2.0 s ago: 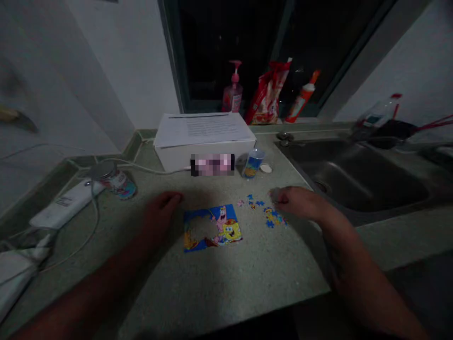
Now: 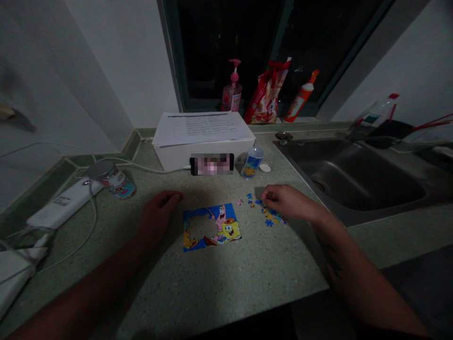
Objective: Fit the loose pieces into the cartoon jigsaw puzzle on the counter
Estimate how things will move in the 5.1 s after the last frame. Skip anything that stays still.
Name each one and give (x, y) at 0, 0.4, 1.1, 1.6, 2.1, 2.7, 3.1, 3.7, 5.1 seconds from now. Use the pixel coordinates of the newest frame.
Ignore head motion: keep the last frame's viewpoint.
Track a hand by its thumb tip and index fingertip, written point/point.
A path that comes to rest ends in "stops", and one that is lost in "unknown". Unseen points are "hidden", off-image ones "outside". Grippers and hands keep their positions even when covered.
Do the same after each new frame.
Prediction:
small pink patterned jigsaw piece: (263, 202) (237, 209) (230, 219) (227, 220) (229, 217) (234, 218) (232, 222) (228, 218) (216, 220)
left hand: (179, 195)/(181, 197) (181, 195)/(182, 198) (180, 196)/(183, 198) (181, 196)/(184, 198) (180, 196)/(183, 199) (180, 196)/(183, 198) (181, 197)/(183, 198) (189, 205)/(191, 206) (209, 228)/(213, 223)
right hand: (265, 202)/(262, 204) (238, 210)/(235, 210) (231, 220)/(230, 220) (228, 222)/(228, 222) (231, 216)/(227, 218) (235, 220)/(234, 218) (234, 225)/(232, 221) (229, 219)/(230, 218) (215, 222)/(218, 218)

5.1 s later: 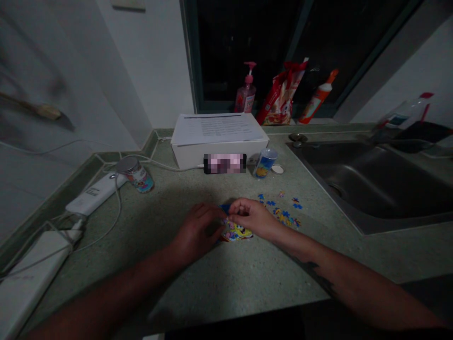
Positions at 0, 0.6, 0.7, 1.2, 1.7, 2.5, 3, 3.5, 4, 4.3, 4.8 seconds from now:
small pink patterned jigsaw piece: (228, 217) (229, 217) (230, 217) (234, 211) (233, 212) (232, 216) (231, 222) (230, 225) stops
left hand: (221, 225)/(226, 220) (223, 226)/(226, 225) (224, 227)/(226, 225) (225, 231)/(227, 228) (227, 232)/(228, 230) (225, 235)/(228, 234) (225, 234)/(228, 234) (225, 234)/(230, 231) (226, 234)/(228, 236) (226, 235)/(228, 236) (224, 230)/(227, 233)
right hand: (227, 219)/(230, 216) (229, 222)/(230, 219) (231, 219)/(230, 218) (238, 211)/(235, 211) (238, 211)/(235, 212) (237, 217)/(234, 216) (237, 223)/(235, 225) (237, 226)/(235, 231) (235, 229)/(232, 234) (234, 230)/(232, 234) (234, 226)/(231, 230)

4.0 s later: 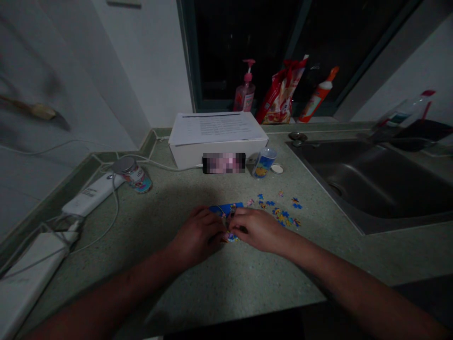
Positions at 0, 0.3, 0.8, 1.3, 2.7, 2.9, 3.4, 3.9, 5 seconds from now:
left hand: (225, 235)/(227, 237) (224, 235)/(227, 237) (222, 231)/(225, 234) (190, 190)/(191, 192) (186, 186)/(187, 189) stops
right hand: (233, 230)/(231, 235) (233, 230)/(231, 235) (233, 226)/(230, 231) (251, 196)/(248, 200) (266, 189)/(261, 192) (256, 200)/(250, 196) (254, 202)/(249, 201) (254, 202)/(251, 202) (253, 204)/(249, 198)

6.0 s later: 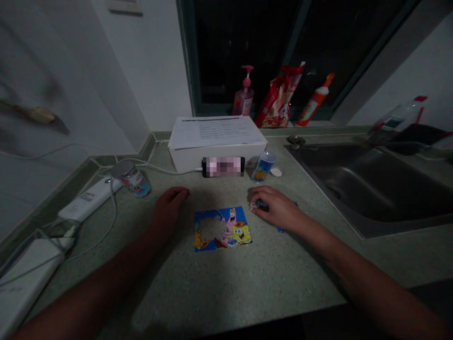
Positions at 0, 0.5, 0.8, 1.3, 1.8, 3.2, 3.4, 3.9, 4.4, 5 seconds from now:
small pink jigsaw piece: (251, 206) (251, 208) (250, 208) (246, 211) (234, 220) (230, 225) (230, 224) (235, 217) (234, 221) (231, 226)
left hand: (188, 191)/(188, 193) (188, 191)/(188, 193) (188, 190)/(188, 194) (195, 199)/(197, 201) (223, 231)/(227, 227) (227, 239)/(231, 237) (227, 239)/(230, 237) (224, 232)/(227, 229) stops
right hand: (253, 208)/(252, 205) (254, 207)/(252, 208) (257, 207)/(256, 210) (249, 211)/(250, 210) (234, 221)/(235, 219) (229, 230)/(232, 226) (230, 229)/(232, 225) (238, 216)/(236, 215) (240, 219)/(236, 222) (237, 228)/(233, 230)

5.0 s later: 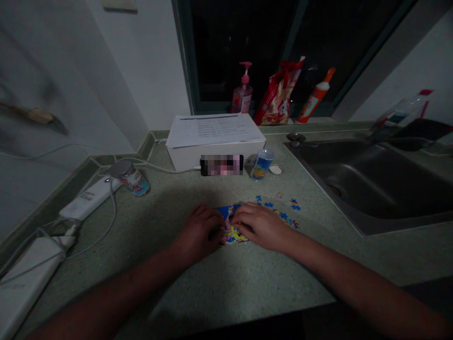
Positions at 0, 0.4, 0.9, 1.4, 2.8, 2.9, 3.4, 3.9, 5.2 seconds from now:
left hand: (222, 232)/(226, 228) (219, 229)/(222, 229) (221, 235)/(223, 230) (219, 232)/(223, 230) (182, 189)/(183, 190) stops
right hand: (235, 226)/(231, 228) (233, 233)/(227, 233) (232, 236)/(226, 234) (232, 235)/(226, 233) (262, 197)/(257, 192) (262, 198)/(256, 193) (235, 227)/(226, 223) (235, 230)/(222, 224) (237, 230)/(221, 220)

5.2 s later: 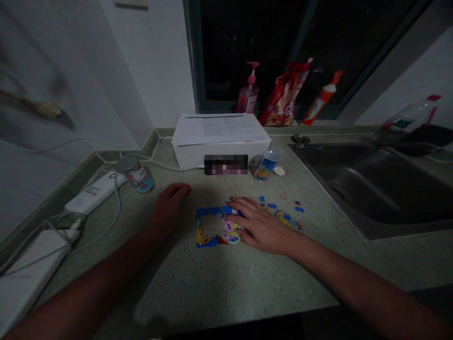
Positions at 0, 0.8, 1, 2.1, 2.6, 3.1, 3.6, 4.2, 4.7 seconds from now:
right hand: (241, 229)/(225, 219) (247, 211)/(237, 200) (249, 210)/(238, 198) (280, 194)/(274, 190) (294, 191)/(285, 188) (288, 196)/(286, 199) (284, 198)/(283, 198) stops

